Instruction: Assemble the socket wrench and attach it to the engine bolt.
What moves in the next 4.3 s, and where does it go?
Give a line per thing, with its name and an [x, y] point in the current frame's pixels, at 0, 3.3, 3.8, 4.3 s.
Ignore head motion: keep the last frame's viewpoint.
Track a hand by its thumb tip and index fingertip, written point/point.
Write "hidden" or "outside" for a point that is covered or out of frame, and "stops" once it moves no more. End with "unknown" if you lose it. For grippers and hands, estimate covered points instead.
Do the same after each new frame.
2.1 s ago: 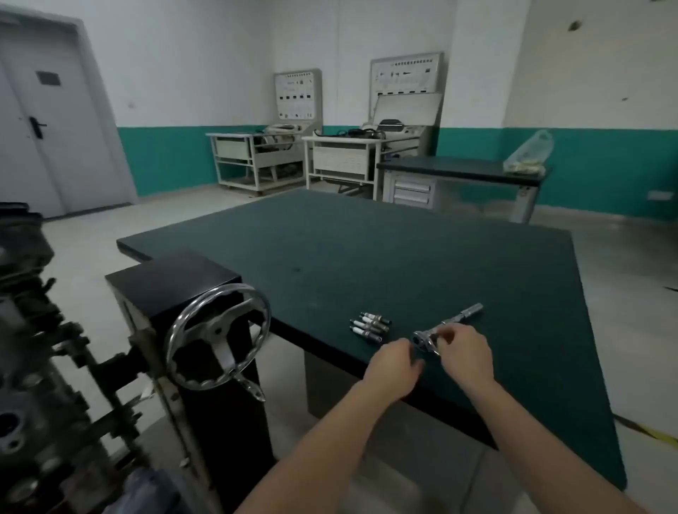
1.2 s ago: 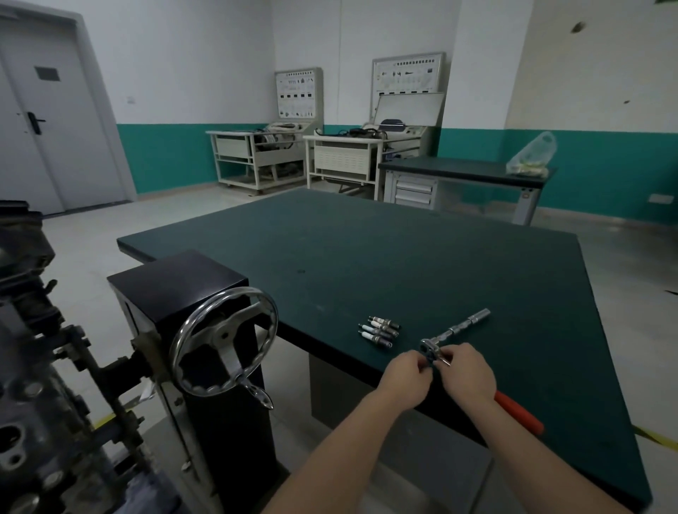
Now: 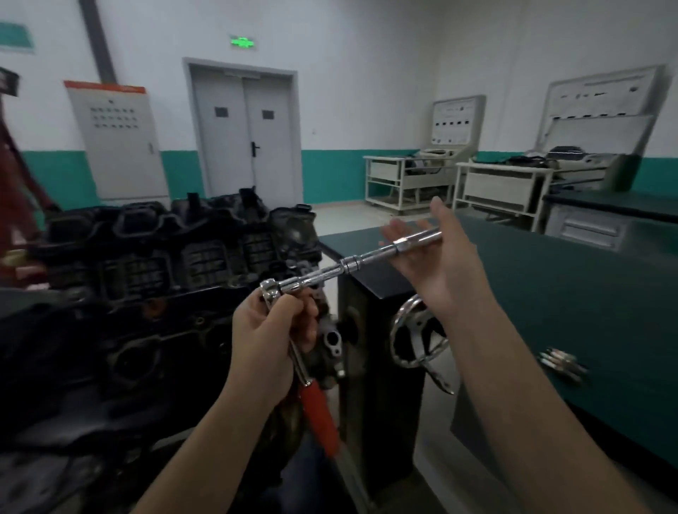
ratchet wrench with red handle: [309, 392] hidden hidden outside
chrome extension bar with socket: [360, 260] hidden hidden outside
right hand: [427, 201]/[418, 221] [10, 398]/[7, 393] [24, 389]/[29, 385] [64, 376]/[43, 375]

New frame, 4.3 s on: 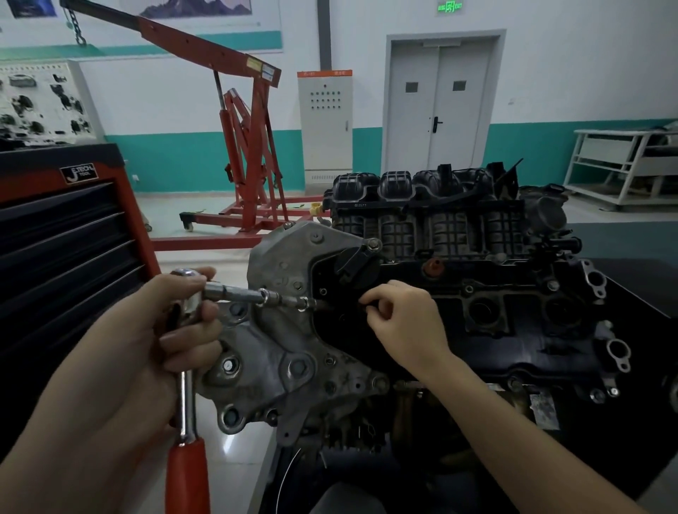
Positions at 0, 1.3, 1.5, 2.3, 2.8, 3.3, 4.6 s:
ratchet wrench with red handle: [188, 435] [299, 391] [226, 407] [326, 291] [327, 290] [344, 290] [458, 306]
chrome extension bar with socket: [265, 297] [319, 294] [304, 277] [472, 246] [478, 254] [411, 212] [517, 223]
left hand: [216, 282]/[210, 276] [311, 259]/[307, 265] [291, 236]/[291, 257] [384, 196]/[387, 218] [406, 163]/[387, 200] [379, 158]/[399, 203] [540, 226]/[524, 228]
right hand: [370, 306]/[359, 300] [401, 309]/[394, 308] [351, 291]/[348, 261] [391, 222]/[386, 221] [391, 213]/[390, 223] [393, 215]/[404, 223] [528, 121]/[520, 114]

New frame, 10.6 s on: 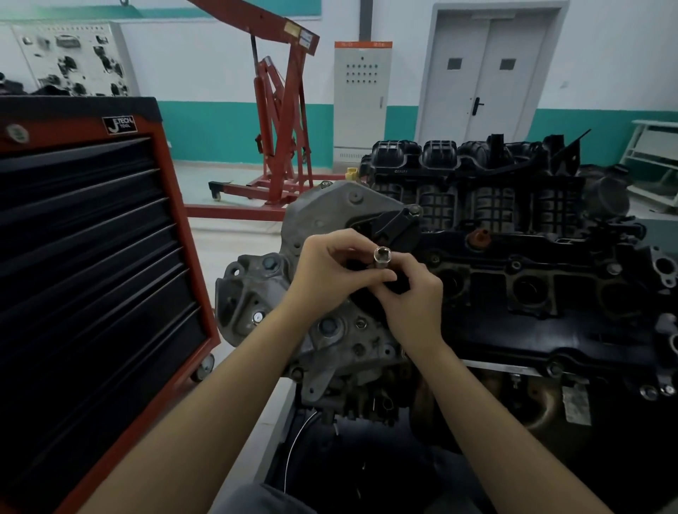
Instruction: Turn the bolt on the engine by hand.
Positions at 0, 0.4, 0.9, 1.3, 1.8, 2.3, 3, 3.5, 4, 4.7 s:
right hand: [365, 274]/[374, 258] [366, 273]/[371, 260] [365, 275]/[369, 261] [367, 276]/[370, 262] [363, 281]/[368, 266] [366, 278]/[356, 254] [364, 276]/[367, 259] [365, 278]/[365, 257] stops

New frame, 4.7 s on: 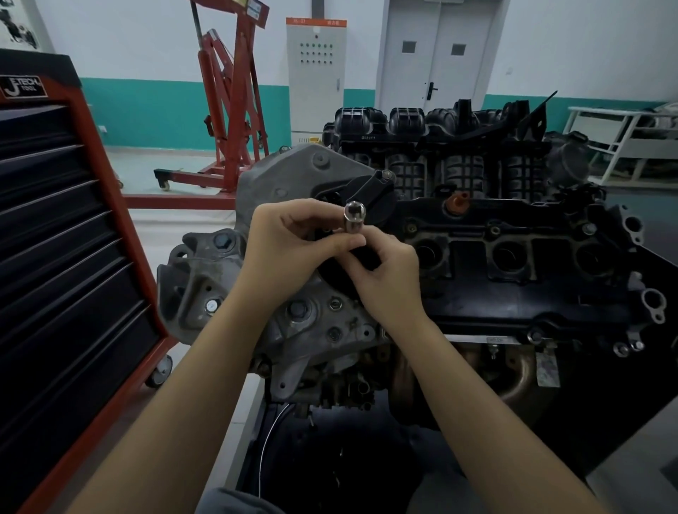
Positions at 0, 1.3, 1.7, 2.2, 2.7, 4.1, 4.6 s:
left hand: [362, 241]/[358, 212] [359, 241]/[358, 208] [359, 239]/[361, 208] [364, 245]/[367, 218] [364, 240]/[364, 219] [363, 236]/[366, 209] [360, 234]/[364, 199]

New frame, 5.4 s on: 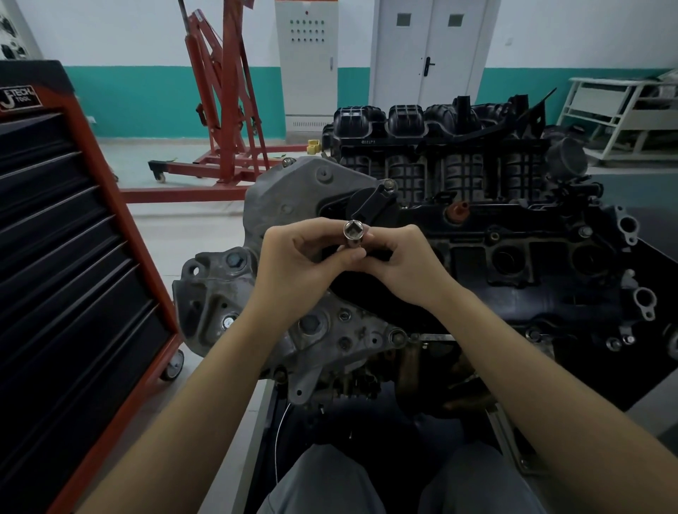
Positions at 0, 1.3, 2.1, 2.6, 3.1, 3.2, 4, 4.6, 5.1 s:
chrome extension bar with socket: [354, 233] [361, 233] [359, 234] [357, 247] [351, 240] [354, 236] stops
left hand: [361, 255]/[364, 223] [375, 258]/[376, 226] [374, 258]/[375, 228] [375, 265]/[365, 236] [374, 260]/[363, 238] [371, 257]/[369, 235] [374, 257]/[369, 235] [369, 260]/[372, 231] [369, 257]/[368, 229]

